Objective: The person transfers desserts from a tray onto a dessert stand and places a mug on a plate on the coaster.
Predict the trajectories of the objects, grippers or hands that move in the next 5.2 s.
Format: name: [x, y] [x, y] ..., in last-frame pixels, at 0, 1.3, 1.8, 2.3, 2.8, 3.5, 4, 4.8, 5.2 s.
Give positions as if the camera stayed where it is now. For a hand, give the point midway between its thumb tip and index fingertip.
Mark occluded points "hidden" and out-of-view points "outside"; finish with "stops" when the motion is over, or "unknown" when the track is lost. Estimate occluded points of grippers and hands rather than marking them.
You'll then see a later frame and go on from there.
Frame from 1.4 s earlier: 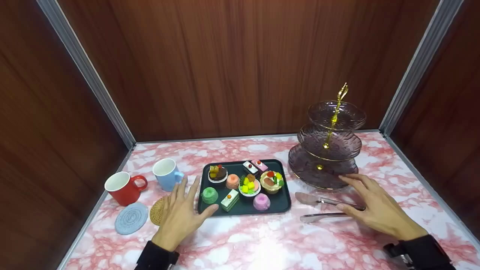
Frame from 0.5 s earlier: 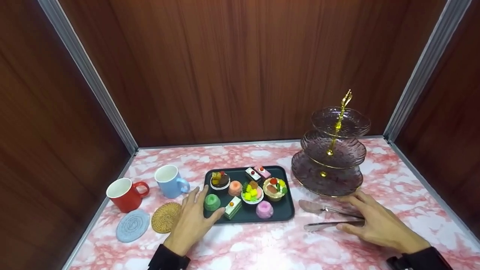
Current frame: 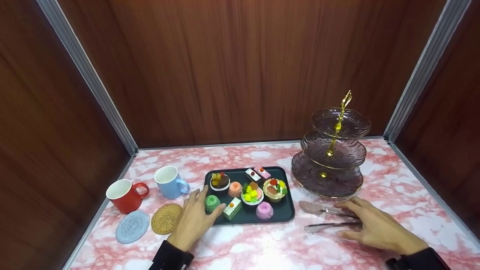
metal serving tongs: [333, 218] [331, 216] [328, 212] [326, 206] [321, 198] [313, 191] [307, 189] [303, 193] [301, 194]
left hand: [218, 192] [214, 186] [212, 185] [212, 184] [210, 187] [205, 193] [205, 198] stops
right hand: [342, 216] [340, 216] [338, 212] [335, 207] [333, 201] [325, 194] [320, 192] [314, 194] [311, 196]

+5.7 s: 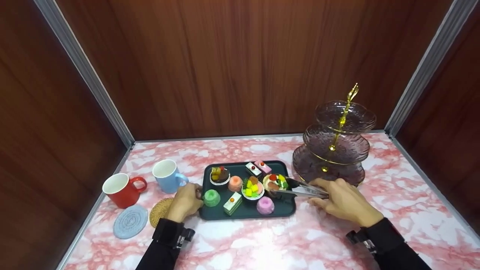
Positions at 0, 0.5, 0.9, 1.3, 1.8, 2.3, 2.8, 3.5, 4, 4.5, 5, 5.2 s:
metal serving tongs: [300, 190] [301, 189] [304, 184] [307, 179] [315, 173] [323, 170] [324, 168] [323, 169] [328, 173] [331, 175] [327, 178] [322, 177]
beige fruit tart: [275, 184] [275, 182] [278, 176] [282, 171] [294, 161] [305, 155] [307, 155] [310, 157] stops
right hand: [313, 191] [314, 190] [316, 185] [320, 182] [326, 177] [335, 173] [339, 177] [339, 179] [346, 182] [348, 183] [341, 182] [337, 182]

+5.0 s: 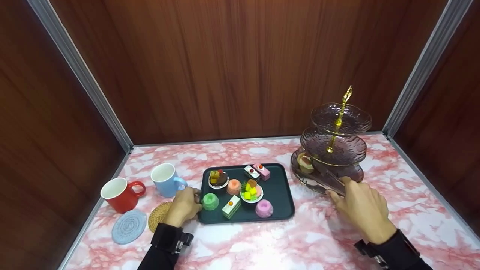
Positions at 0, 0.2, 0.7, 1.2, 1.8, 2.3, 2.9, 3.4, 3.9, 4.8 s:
metal serving tongs: [325, 180] [320, 179] [308, 184] [297, 189] [285, 195] [281, 196] [275, 196] [272, 197] stops
right hand: [339, 184] [335, 184] [321, 188] [308, 194] [297, 199] [293, 200] [289, 199] [287, 198] [284, 197] [282, 199]

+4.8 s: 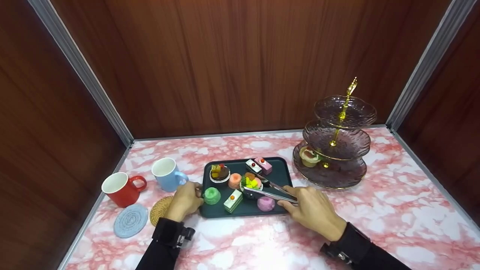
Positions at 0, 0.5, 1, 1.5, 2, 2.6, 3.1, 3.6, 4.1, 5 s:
metal serving tongs: [271, 190] [271, 189] [275, 188] [282, 187] [296, 186] [311, 184] [324, 184] [336, 183] [353, 183] [366, 177]
cupcake with yellow and green fruit: [251, 184] [251, 182] [254, 178] [260, 178] [273, 174] [288, 171] [301, 170] [314, 169] [331, 170] [347, 165]
right hand: [284, 193] [285, 193] [289, 190] [296, 191] [308, 188] [326, 186] [339, 187] [352, 186] [366, 187] [380, 182]

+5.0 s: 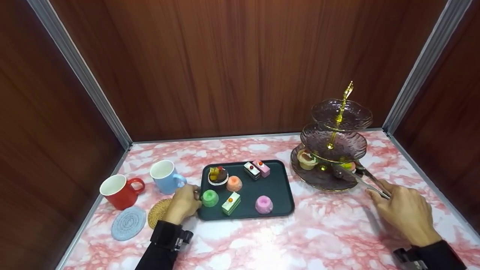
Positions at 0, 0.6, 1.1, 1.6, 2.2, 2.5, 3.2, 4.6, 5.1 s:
metal serving tongs: [363, 179] [361, 172] [355, 168] [354, 168] [359, 171] [361, 172] [358, 177] [330, 181] [317, 178]
cupcake with yellow and green fruit: [344, 167] [344, 160] [338, 156] stops
right hand: [376, 184] [372, 178] [363, 171] [362, 169] [367, 173] [370, 174] [372, 183] [342, 185] [330, 186]

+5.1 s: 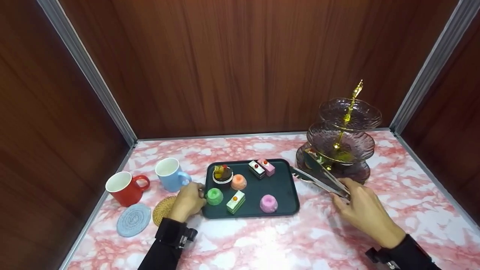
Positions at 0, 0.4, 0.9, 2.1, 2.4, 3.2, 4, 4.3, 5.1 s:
metal serving tongs: [323, 178] [315, 177] [296, 174] [255, 176] [249, 177] [243, 179] [242, 180] [242, 178] [258, 178]
chocolate fruit cupcake: [223, 174] [223, 174] [223, 174] [223, 174] [223, 174] [223, 174] [222, 173] [221, 171] [235, 168]
right hand: [337, 186] [328, 182] [311, 179] [269, 178] [262, 178] [255, 179] [254, 181] [254, 183] [272, 181]

